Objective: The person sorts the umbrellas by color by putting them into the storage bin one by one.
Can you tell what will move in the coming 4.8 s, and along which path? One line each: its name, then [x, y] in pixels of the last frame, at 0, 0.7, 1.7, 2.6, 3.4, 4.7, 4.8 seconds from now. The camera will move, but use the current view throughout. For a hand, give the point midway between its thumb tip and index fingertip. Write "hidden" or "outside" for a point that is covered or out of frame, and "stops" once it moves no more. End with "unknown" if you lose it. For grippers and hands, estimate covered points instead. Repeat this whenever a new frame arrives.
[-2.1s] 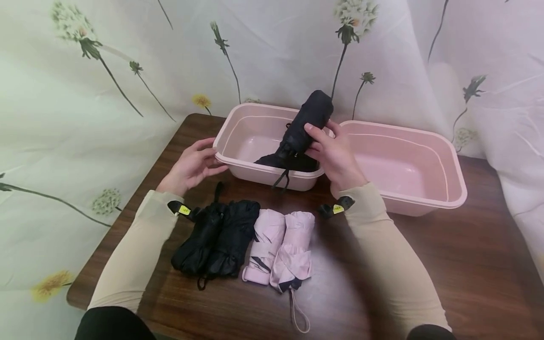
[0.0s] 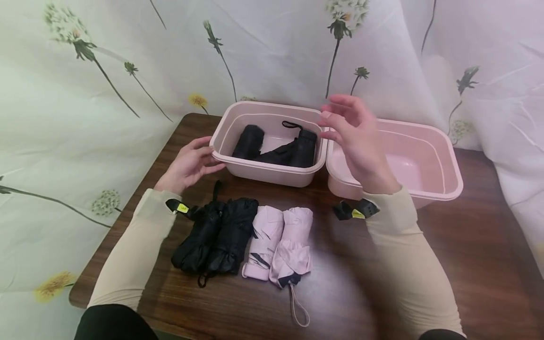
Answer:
right hand: [315, 107] [351, 137] [294, 214] [286, 217] [285, 217] [290, 215] [291, 214]

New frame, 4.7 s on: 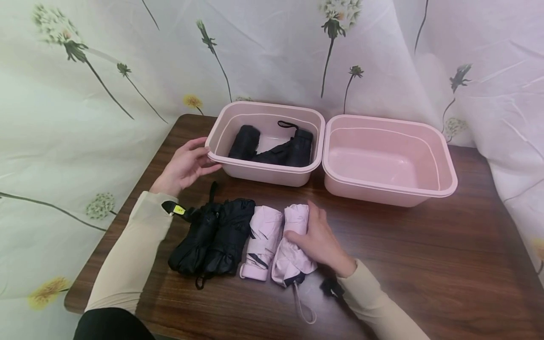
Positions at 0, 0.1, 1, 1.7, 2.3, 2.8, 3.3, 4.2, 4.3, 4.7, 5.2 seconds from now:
pink folded umbrella with wrist loop: [293, 244] [295, 243] [305, 234] [319, 221] [337, 208] [357, 194] [375, 173] [391, 143] [390, 143] [385, 139] [371, 141]
right hand: [287, 215] [287, 214] [297, 215] [309, 200] [328, 188] [346, 179] [362, 167] [383, 139] unknown

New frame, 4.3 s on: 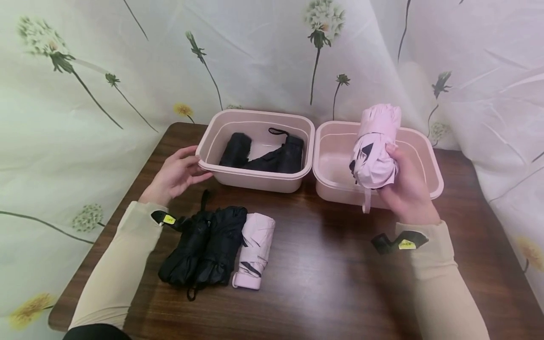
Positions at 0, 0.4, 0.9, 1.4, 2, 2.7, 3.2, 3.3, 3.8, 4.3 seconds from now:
pink folded umbrella with wrist loop: [374, 148] [369, 145] [357, 147] [351, 151] [338, 167] stops

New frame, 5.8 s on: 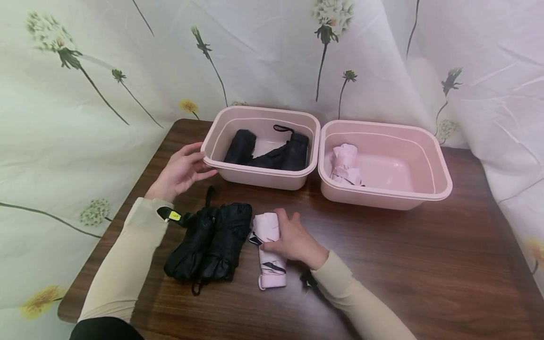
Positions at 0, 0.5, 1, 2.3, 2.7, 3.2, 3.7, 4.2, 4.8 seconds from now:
pink folded umbrella with pink handle: [269, 250] [272, 251] [275, 253] [295, 230] [312, 211] [336, 197] [352, 184] [365, 177] [392, 162]
right hand: [256, 229] [260, 230] [263, 230] [283, 212] [303, 199] [334, 185] [353, 172] [366, 166] [390, 153]

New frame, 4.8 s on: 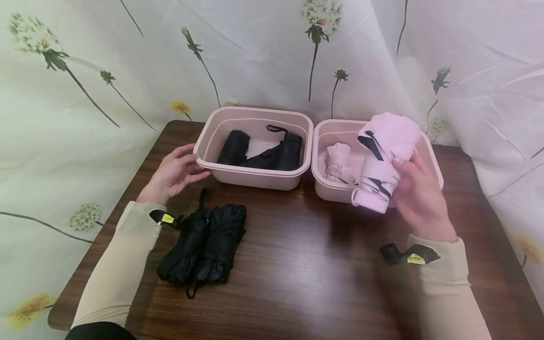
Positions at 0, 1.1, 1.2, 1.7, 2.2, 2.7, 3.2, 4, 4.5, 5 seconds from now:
pink folded umbrella with pink handle: [383, 161] [401, 150] [402, 149] [402, 148] [393, 153] [362, 168] stops
right hand: [381, 152] [398, 143] [399, 142] [400, 139] [393, 142] [393, 143] [390, 137] [317, 165] [248, 209] [226, 220]

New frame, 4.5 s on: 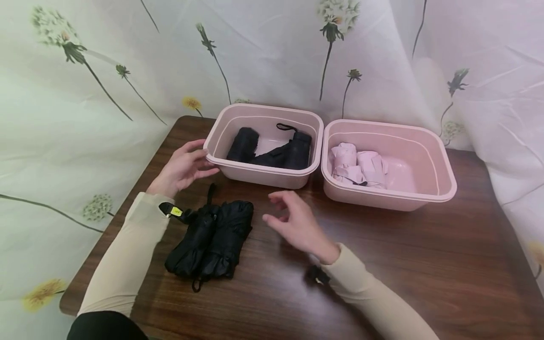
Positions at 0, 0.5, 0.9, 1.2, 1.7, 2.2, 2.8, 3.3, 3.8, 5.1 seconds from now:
black folded umbrella: [228, 239] [228, 239] [227, 239] [228, 239] [248, 238] [257, 235] [258, 236] [258, 237] [256, 234] [280, 192]
right hand: [257, 206] [234, 216] [222, 220] [221, 222] [235, 223] [246, 224] [247, 228] [248, 227] [247, 224] [273, 185]

